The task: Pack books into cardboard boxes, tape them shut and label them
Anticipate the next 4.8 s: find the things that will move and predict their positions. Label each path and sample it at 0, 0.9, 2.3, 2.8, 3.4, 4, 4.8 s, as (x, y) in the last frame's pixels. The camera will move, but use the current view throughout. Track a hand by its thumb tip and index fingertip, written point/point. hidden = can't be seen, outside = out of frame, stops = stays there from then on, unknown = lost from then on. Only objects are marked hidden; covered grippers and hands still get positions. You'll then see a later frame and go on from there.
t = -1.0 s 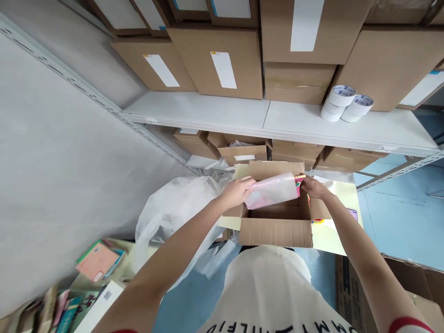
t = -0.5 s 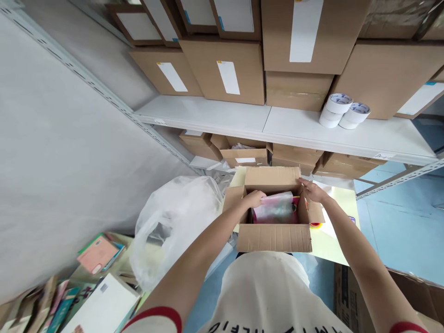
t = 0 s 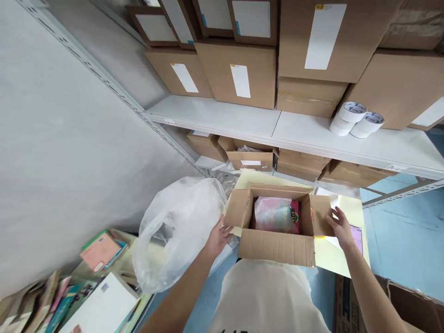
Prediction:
small cardboard box with white stickers: (277, 220) (277, 213) (266, 204) (268, 190) (280, 220) (276, 214) (281, 219)
orange and blue tape dispenser: (320, 237) (320, 237) hidden (313, 222) (303, 213) (309, 216) (286, 210)
right hand: (326, 213)/(333, 204) (302, 182)/(309, 182) unknown

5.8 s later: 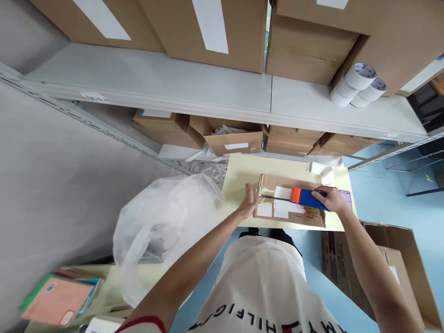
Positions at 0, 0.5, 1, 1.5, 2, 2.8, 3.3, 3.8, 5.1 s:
small cardboard box with white stickers: (290, 201) (288, 199) (280, 194) (265, 192) (264, 192) (265, 196) (270, 201) (268, 189) (297, 196)
orange and blue tape dispenser: (309, 198) (322, 196) (333, 196) (324, 193) (330, 191) (322, 204) (322, 204) (322, 204) (324, 219)
left hand: (272, 204)/(260, 180) (273, 216)/(279, 177) (266, 213)/(268, 174) (299, 211)/(302, 191) (305, 221)/(300, 199) (230, 193)/(239, 188) (249, 183)/(244, 181) (246, 176)/(237, 168) (305, 193)/(304, 194)
right hand: (313, 191)/(313, 194) (320, 188)/(318, 192) (332, 193)/(334, 200) (318, 192)/(325, 197) (306, 193)/(308, 196) (295, 220)/(302, 194) (303, 185)/(297, 189) (308, 188)/(303, 187) (322, 219)/(314, 233)

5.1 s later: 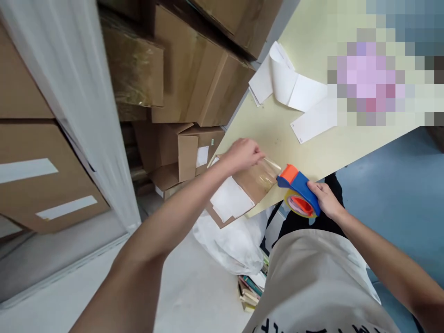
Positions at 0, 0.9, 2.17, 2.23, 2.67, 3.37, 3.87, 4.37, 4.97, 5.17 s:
small cardboard box with white stickers: (241, 190) (236, 186) (234, 191) (235, 191) (227, 181) (212, 182) (216, 184) (226, 183) (227, 182) (228, 180)
orange and blue tape dispenser: (299, 192) (285, 207) (299, 225) (297, 228) (273, 169) (282, 189) (260, 178) (240, 154) (275, 224) (268, 199)
left hand: (265, 157)/(257, 167) (248, 212)/(249, 189) (228, 152)/(224, 141) (228, 151)/(224, 142) (217, 168)/(212, 157) (249, 170)/(236, 145) (225, 158)/(204, 136) (220, 152)/(198, 130) (218, 152)/(196, 132) (206, 161)/(185, 151)
right hand: (306, 181)/(312, 198) (290, 196)/(287, 210) (315, 224)/(301, 193) (315, 231)/(303, 199) (284, 173)/(277, 147) (296, 188)/(283, 161) (272, 182)/(273, 154) (251, 159)/(242, 140) (290, 229)/(288, 200) (280, 201)/(281, 171)

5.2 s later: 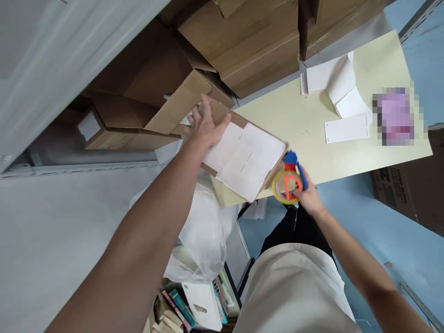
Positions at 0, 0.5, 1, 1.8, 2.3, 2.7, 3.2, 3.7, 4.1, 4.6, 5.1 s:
small cardboard box with white stickers: (237, 151) (229, 137) (230, 136) (245, 155) (248, 157) (245, 157) (240, 169) (240, 169) (240, 169) (240, 169) (252, 168)
orange and blue tape dispenser: (289, 179) (290, 126) (285, 181) (296, 150) (314, 221) (287, 232) outside hidden hidden hidden hidden
left hand: (234, 115)/(207, 95) (276, 146)/(264, 103) (273, 139)/(257, 99) (280, 166)/(265, 123) (279, 168)/(269, 125) (273, 162)/(260, 121) outside/(253, 263) unknown
right hand: (293, 188)/(297, 162) (296, 135)/(285, 117) (290, 190)/(291, 165) (305, 161)/(294, 139) (322, 223)/(309, 194) (294, 244)/(288, 217) (285, 307)/(266, 328) unknown

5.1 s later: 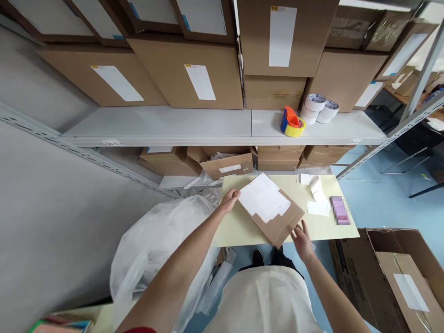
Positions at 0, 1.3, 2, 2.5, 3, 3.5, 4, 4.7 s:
small cardboard box with white stickers: (271, 209) (264, 204) (259, 206) stops
white shipping label: (318, 208) (318, 208) (313, 206) (317, 204) (320, 192) (317, 199) (310, 196) (324, 188)
left hand: (242, 192)/(240, 195) (241, 204)/(234, 196) (310, 198)/(308, 195) (308, 205)/(307, 199) (308, 189)/(308, 196) (314, 198)/(313, 204) (309, 193)/(309, 199) (318, 189)/(315, 191)
right hand: (296, 226)/(297, 213) (292, 213)/(292, 198) (318, 214)/(314, 201) (321, 207)/(319, 207) (327, 197)/(326, 201) (322, 201)/(319, 205) (325, 201)/(324, 206) (333, 192)/(336, 184)

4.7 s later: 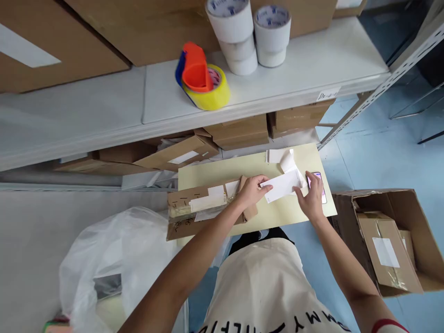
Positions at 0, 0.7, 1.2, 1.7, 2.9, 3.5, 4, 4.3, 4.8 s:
white shipping label: (280, 186) (142, 240) (60, 286) (50, 281) (118, 227) (162, 239) (154, 239) (173, 230) (192, 220)
left hand: (274, 186)/(273, 186) (149, 239)/(185, 223) (110, 246)/(139, 244) (95, 247)/(119, 249) (169, 234)/(158, 220) (189, 242)/(187, 221) (165, 227)/(178, 225) (181, 215)/(185, 219) (193, 212)/(187, 203)
right hand: (295, 187)/(301, 173) (196, 224)/(196, 216) (117, 252)/(130, 241) (110, 240)/(129, 239) unknown

